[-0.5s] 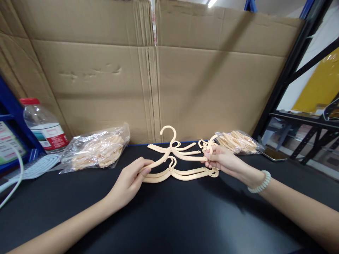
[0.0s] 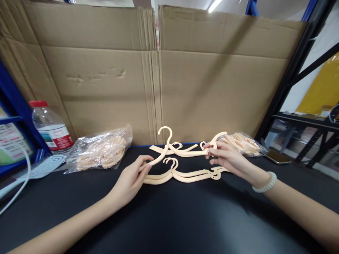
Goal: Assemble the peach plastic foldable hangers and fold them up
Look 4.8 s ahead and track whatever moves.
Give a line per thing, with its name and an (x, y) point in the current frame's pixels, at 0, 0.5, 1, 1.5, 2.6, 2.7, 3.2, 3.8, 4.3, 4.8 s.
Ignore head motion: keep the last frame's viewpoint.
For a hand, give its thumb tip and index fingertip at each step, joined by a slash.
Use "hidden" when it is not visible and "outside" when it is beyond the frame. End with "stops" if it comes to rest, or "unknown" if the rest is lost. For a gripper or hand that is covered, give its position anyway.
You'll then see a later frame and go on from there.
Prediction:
peach plastic hanger: (168, 147) (173, 175) (174, 182) (174, 181) (178, 179) (178, 179) (178, 178) (177, 176) stops
peach hanger end piece: (215, 141) (218, 162) (219, 176) (220, 176) (221, 173) (221, 173) (224, 171) (227, 168) (225, 166) (219, 170)
left hand: (150, 165)/(152, 161) (149, 176)/(144, 180) (148, 184)/(143, 192) (143, 181)/(143, 187) (148, 184)/(153, 177) (150, 184)/(155, 176) stops
right hand: (209, 149)/(206, 147) (220, 157)/(219, 157) (221, 177)/(222, 174) (221, 175)/(222, 172) (217, 163)/(218, 164) (215, 159)/(216, 161) (196, 186)/(192, 171) (194, 183)/(191, 173) (193, 183)/(190, 170) (193, 184)/(190, 169)

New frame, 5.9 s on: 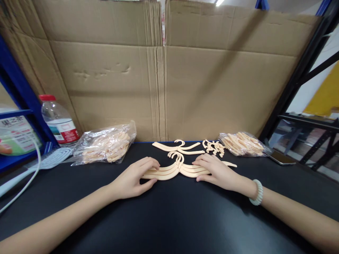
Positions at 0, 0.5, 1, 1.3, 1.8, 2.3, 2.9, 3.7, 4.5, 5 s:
peach plastic hanger: (180, 151) (180, 151) (180, 151) (179, 151) (179, 145) (175, 142) (177, 149) stops
left hand: (154, 178)/(159, 173) (155, 172)/(158, 171) (155, 171)/(158, 171) (155, 171)/(158, 171) (151, 165)/(155, 162) (151, 161)/(154, 150) (152, 163)/(155, 164) stops
right hand: (195, 180)/(192, 165) (208, 151)/(204, 150) (204, 153)/(200, 151) (200, 153)/(198, 154) (205, 149)/(206, 151) (210, 150)/(210, 151) (221, 139)/(219, 142) (211, 142)/(209, 145) (213, 143)/(210, 146) (210, 150)/(210, 144)

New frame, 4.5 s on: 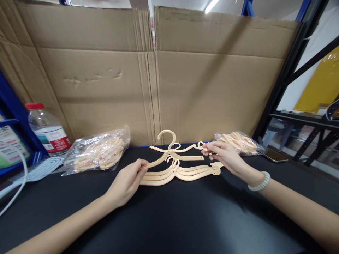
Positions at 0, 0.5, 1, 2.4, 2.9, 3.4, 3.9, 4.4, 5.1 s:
peach hanger end piece: (206, 150) (205, 141) (210, 145) (206, 149) (207, 147) (208, 145) (210, 145) (208, 144) (214, 150)
right hand: (207, 145)/(204, 149) (204, 153)/(204, 146) (205, 152)/(206, 153) (201, 157)/(208, 160) (200, 158)/(207, 158) (200, 157)/(207, 157) (200, 155)/(206, 156) (202, 151)/(202, 151) (213, 148)/(211, 147)

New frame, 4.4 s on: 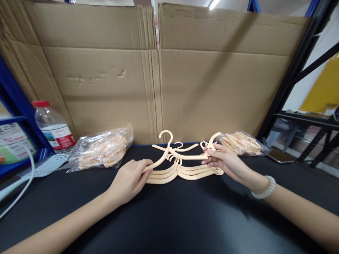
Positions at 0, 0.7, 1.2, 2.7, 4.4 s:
peach plastic hanger: (168, 150) (169, 152) (175, 167) (177, 161) (176, 161)
peach hanger end piece: (211, 143) (217, 149) (221, 168) (218, 162) (218, 163)
left hand: (151, 169)/(152, 166) (146, 163)/(147, 163) (151, 181)/(148, 186) (152, 179)/(154, 183) (152, 178)/(156, 179)
right hand: (205, 151)/(205, 150) (216, 147)/(215, 147) (226, 167)/(223, 166) (223, 167)/(225, 166) (215, 230)/(200, 230)

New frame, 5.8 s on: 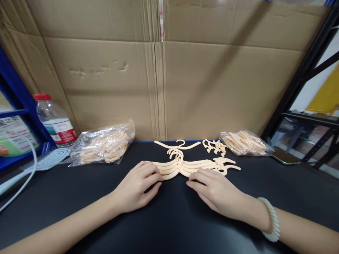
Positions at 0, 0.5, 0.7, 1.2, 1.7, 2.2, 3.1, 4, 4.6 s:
peach plastic hanger: (179, 147) (179, 147) (179, 147) (180, 146) (178, 130) (177, 152) (178, 168) (176, 164) (177, 164)
peach hanger end piece: hidden hidden hidden hidden (211, 144) (205, 145) (217, 158) (220, 153) (216, 156)
left hand: (159, 182)/(164, 184) (158, 171)/(163, 171) (156, 153)/(162, 152) (171, 149)/(172, 144) (168, 138)/(167, 136) (161, 166)/(166, 160) (158, 178)/(165, 175) (159, 175)/(164, 171) (160, 176)/(164, 171)
right hand: (196, 188)/(188, 188) (197, 184)/(188, 186) (198, 155)/(192, 156) (196, 138)/(197, 138) (214, 137)/(209, 138) (207, 150)/(206, 154) (219, 153)/(215, 155) (214, 164)/(216, 167) (214, 164)/(216, 169)

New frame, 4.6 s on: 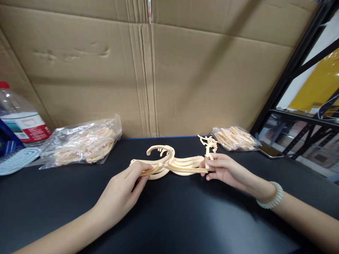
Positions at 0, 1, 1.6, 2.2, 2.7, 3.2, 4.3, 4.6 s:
peach plastic hanger: (166, 164) (167, 164) (164, 162) (160, 152) (166, 159) (170, 174) (174, 164) (174, 164)
peach hanger end piece: (208, 153) (209, 152) (212, 151) (213, 150) (214, 163) (215, 165) (218, 165) (218, 165)
left hand: (148, 176)/(152, 171) (147, 176)/(153, 172) (148, 175)/(154, 171) (147, 174)/(155, 168) (146, 175)/(153, 171) (148, 181)/(154, 184) (150, 183)/(156, 176) (148, 184)/(156, 175)
right hand: (206, 162)/(208, 167) (204, 165)/(208, 167) (204, 164)/(209, 165) (205, 161)/(203, 159) (216, 159)/(215, 157) (216, 161)/(215, 162) (202, 147)/(197, 137) unknown

